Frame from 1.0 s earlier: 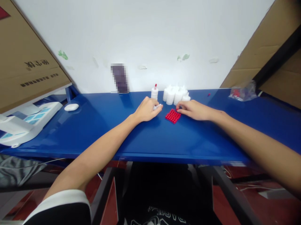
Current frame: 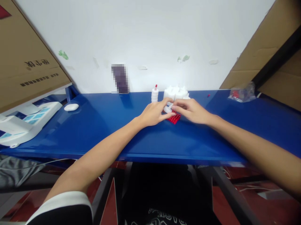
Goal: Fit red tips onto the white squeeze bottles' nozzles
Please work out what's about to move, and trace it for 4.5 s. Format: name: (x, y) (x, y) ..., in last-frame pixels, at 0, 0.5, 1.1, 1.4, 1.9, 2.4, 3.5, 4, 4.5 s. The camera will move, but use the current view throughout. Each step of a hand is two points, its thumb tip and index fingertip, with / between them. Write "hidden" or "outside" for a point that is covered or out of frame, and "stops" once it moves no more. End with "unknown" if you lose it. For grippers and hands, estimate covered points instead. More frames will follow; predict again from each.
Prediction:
white squeeze bottle: (167, 109) (168, 109) (186, 101) (186, 101) (186, 100) hidden hidden hidden hidden
white squeeze bottle: (155, 95) (155, 95) (155, 95) (155, 95) (149, 95) (153, 100) (160, 105) (157, 106) (156, 106)
small red tip: (157, 86) (157, 86) (157, 86) (157, 86) (150, 87) (159, 95) (179, 109) stops
left hand: (174, 114)/(172, 104) (174, 116)/(175, 100) (158, 102)/(164, 97) (158, 99)/(158, 88) (152, 95)/(153, 94) (158, 100)/(156, 97) (162, 107)/(163, 105) (159, 108)/(160, 107) (160, 107)/(159, 107)
right hand: (172, 108)/(173, 112) (172, 107)/(173, 111) (193, 91)/(192, 95) (189, 92)/(190, 97) (187, 98)/(196, 101) (177, 105)/(181, 109) (179, 112)/(179, 113) stops

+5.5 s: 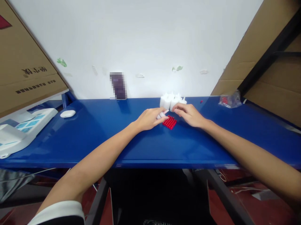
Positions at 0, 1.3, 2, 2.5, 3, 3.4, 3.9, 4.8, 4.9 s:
white squeeze bottle: (161, 116) (172, 108) (172, 109) (172, 109) (172, 109) (172, 109) (172, 109) hidden hidden
white squeeze bottle: hidden (155, 113) (160, 116) (155, 113) (153, 113) (154, 113) (154, 114) (165, 112) (169, 110)
small red tip: hidden (161, 109) hidden hidden (175, 118) (176, 118) (174, 117) hidden hidden
left hand: (168, 118)/(165, 115) (161, 112)/(158, 115) (161, 117)/(167, 114) (158, 114)/(159, 113) (158, 113)/(158, 112) (158, 114)/(159, 113) (158, 115)/(159, 114) (167, 115)/(170, 108) (166, 113)/(168, 104)
right hand: (173, 110)/(172, 113) (174, 105)/(173, 105) (176, 102)/(181, 112) (175, 118)/(177, 119) (177, 120)/(175, 120) (176, 119)/(175, 120) (175, 119)/(173, 119) (169, 115)/(169, 117) (174, 108)/(173, 112)

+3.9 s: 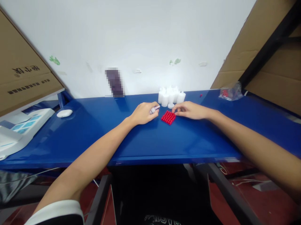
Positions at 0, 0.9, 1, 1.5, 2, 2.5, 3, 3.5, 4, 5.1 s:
white squeeze bottle: (153, 110) (163, 107) (168, 105) (172, 103) stops
white squeeze bottle: hidden hidden hidden hidden (157, 109) (157, 109) (159, 111) (163, 110) (155, 108) (155, 110)
small red tip: hidden hidden hidden (156, 104) (163, 105) (164, 107) (164, 108) (168, 108) (177, 111) (177, 110)
left hand: (157, 111)/(158, 110) (166, 110)/(169, 104) (165, 108)/(167, 99) (153, 105)/(154, 108) (161, 109)/(160, 109) (160, 110)/(161, 110) (162, 112)/(163, 110) (166, 111)/(166, 111) (157, 109)/(158, 109) (159, 111)/(159, 112)
right hand: (175, 114)/(173, 115) (168, 110)/(168, 112) (173, 103)/(173, 107) (175, 99)/(174, 98) (176, 101)/(173, 99) (176, 101)/(171, 99) (168, 104)/(169, 107) (167, 104)/(173, 110) (176, 111)/(181, 112) (178, 114)/(180, 114)

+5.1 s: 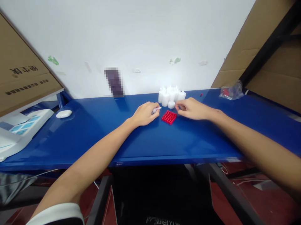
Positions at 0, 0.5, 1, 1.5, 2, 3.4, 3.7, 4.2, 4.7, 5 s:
white squeeze bottle: (155, 110) (163, 112) (172, 102) stops
white squeeze bottle: hidden hidden (150, 104) (154, 106) (157, 109) (162, 111) (163, 107) (156, 108) stops
small red tip: hidden hidden (153, 100) (151, 104) (163, 107) (168, 107) (171, 107) (176, 107) (179, 107) (177, 111)
left hand: (159, 111)/(159, 111) (166, 114)/(167, 113) (157, 103)/(155, 89) (150, 105)/(152, 106) (161, 109)/(162, 108) (166, 112)/(165, 112) (163, 110)/(168, 108) (159, 109)/(161, 107) (161, 109)/(160, 110) (159, 113)/(161, 109)
right hand: (179, 113)/(180, 113) (169, 109)/(178, 112) (177, 99)/(180, 103) (176, 98)/(178, 103) (174, 100)/(174, 102) (165, 109)/(171, 112) (170, 102)/(177, 110) (177, 97)/(182, 103) (180, 110)/(180, 110) (179, 113)/(177, 114)

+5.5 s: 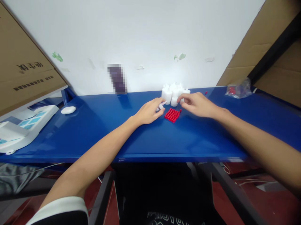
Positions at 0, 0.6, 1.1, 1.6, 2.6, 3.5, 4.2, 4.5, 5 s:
white squeeze bottle: (161, 106) (174, 102) (175, 100) (175, 100) (174, 100) (174, 100) (174, 100) hidden hidden
white squeeze bottle: hidden (160, 106) (159, 107) (165, 108) (159, 108) hidden (157, 107) (164, 108) (184, 95)
small red tip: hidden (163, 102) (163, 103) (171, 106) hidden (180, 107) (180, 109) hidden hidden
left hand: (164, 109)/(166, 104) (167, 107)/(167, 91) (163, 106)/(163, 107) (167, 110)/(171, 106) (163, 108)/(166, 107) (159, 105)/(159, 108) (161, 107)/(161, 107) (169, 110)/(168, 105) (163, 104)/(164, 97)
right hand: (181, 104)/(177, 105) (179, 102)/(169, 94) (181, 102)/(173, 93) (169, 109)/(171, 108) (178, 101)/(182, 104) (184, 111)/(175, 108) (180, 107)/(173, 107) (175, 111)/(164, 108) (184, 96)/(178, 86)

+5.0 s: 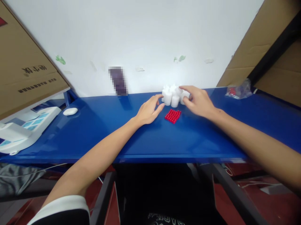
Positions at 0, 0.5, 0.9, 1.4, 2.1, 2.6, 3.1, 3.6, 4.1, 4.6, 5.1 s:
white squeeze bottle: (185, 96) (183, 97) (184, 97) (181, 99) (186, 105) (198, 109) (196, 104) (194, 105) stops
left hand: (164, 105)/(164, 98) (163, 106)/(162, 106) (163, 108)/(163, 109) (177, 116)/(179, 111) (176, 100)/(175, 104) (179, 106)/(179, 106) (184, 118)/(182, 112) (185, 119)/(181, 113) (187, 123)/(185, 115) (183, 120)/(186, 120) (185, 122)/(187, 122)
right hand: (185, 97)/(178, 87) (180, 98)/(174, 92) (183, 95)/(179, 91) (179, 100)/(172, 92) (186, 98)/(181, 91) (193, 102)/(197, 107) (187, 102)/(188, 104) (186, 105)/(185, 109) stops

